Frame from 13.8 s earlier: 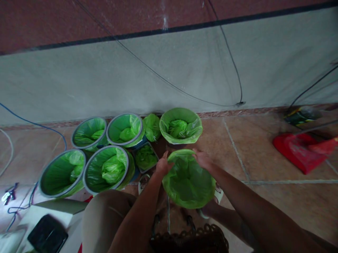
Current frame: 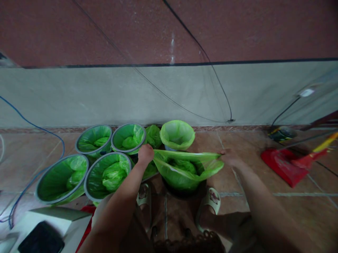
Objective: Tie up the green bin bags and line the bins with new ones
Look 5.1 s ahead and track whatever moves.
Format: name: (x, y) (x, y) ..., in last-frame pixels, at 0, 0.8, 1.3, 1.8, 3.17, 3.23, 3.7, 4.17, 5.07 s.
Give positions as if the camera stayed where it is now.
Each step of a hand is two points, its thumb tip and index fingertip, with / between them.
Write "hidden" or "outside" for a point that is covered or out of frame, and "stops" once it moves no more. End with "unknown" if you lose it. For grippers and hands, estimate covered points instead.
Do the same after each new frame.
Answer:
filled green bag with white drawstrings: (185, 169) (184, 173) (185, 172) (184, 172) (184, 176) (184, 176) (187, 174) stops
left hand: (149, 151)/(152, 151) (158, 156)/(162, 157) (165, 160)/(170, 157) (165, 191)/(168, 191) (182, 145)/(183, 145) (184, 146)/(184, 147) (192, 157)/(192, 163) (188, 163)/(189, 164) (191, 162)/(192, 167)
right hand: (220, 159)/(216, 161) (201, 158)/(200, 162) (205, 158)/(203, 149) (201, 157)/(199, 159) (176, 155)/(177, 159) (176, 154)/(177, 159) (194, 141)/(194, 147) (184, 147)/(181, 146) (186, 143)/(186, 145)

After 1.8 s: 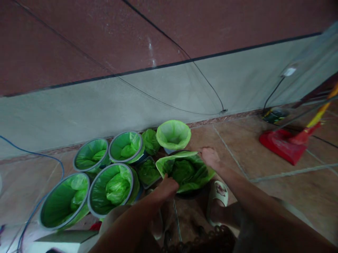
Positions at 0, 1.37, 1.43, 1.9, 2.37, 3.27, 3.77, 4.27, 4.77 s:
filled green bag with white drawstrings: (185, 171) (184, 177) (184, 177) (187, 175) (188, 177) (188, 176) (187, 176) (188, 178) (186, 178)
left hand: (170, 194)/(173, 194) (178, 146)/(179, 146) (179, 147)/(180, 147) (190, 156)/(190, 162) (188, 162)/(188, 163) (190, 160)/(191, 166) (184, 160)/(186, 158) (183, 164)/(189, 163) (178, 155)/(181, 151)
right hand: (199, 153)/(199, 155) (172, 157)/(175, 161) (172, 156)/(175, 161) (187, 140)/(189, 146) (178, 148)/(176, 147) (182, 143)/(182, 144) (184, 146)/(184, 148) (180, 151)/(176, 153) (180, 157)/(179, 157)

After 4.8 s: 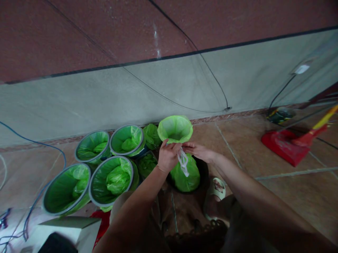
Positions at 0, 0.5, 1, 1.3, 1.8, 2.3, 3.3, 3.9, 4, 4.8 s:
left hand: (179, 150)/(182, 147) (184, 152)/(185, 155) (182, 151)/(182, 153) (184, 153)/(183, 154) (180, 155)/(178, 159) (182, 153)/(183, 150) (183, 154)/(182, 152) (181, 154)/(184, 150) (182, 153)/(184, 148) (186, 153)/(184, 151)
right hand: (181, 152)/(180, 152) (192, 142)/(189, 142) (182, 143)/(184, 152) (183, 145)/(184, 152) (187, 148)/(188, 151) (183, 149)/(181, 150) (184, 156)/(185, 159) stops

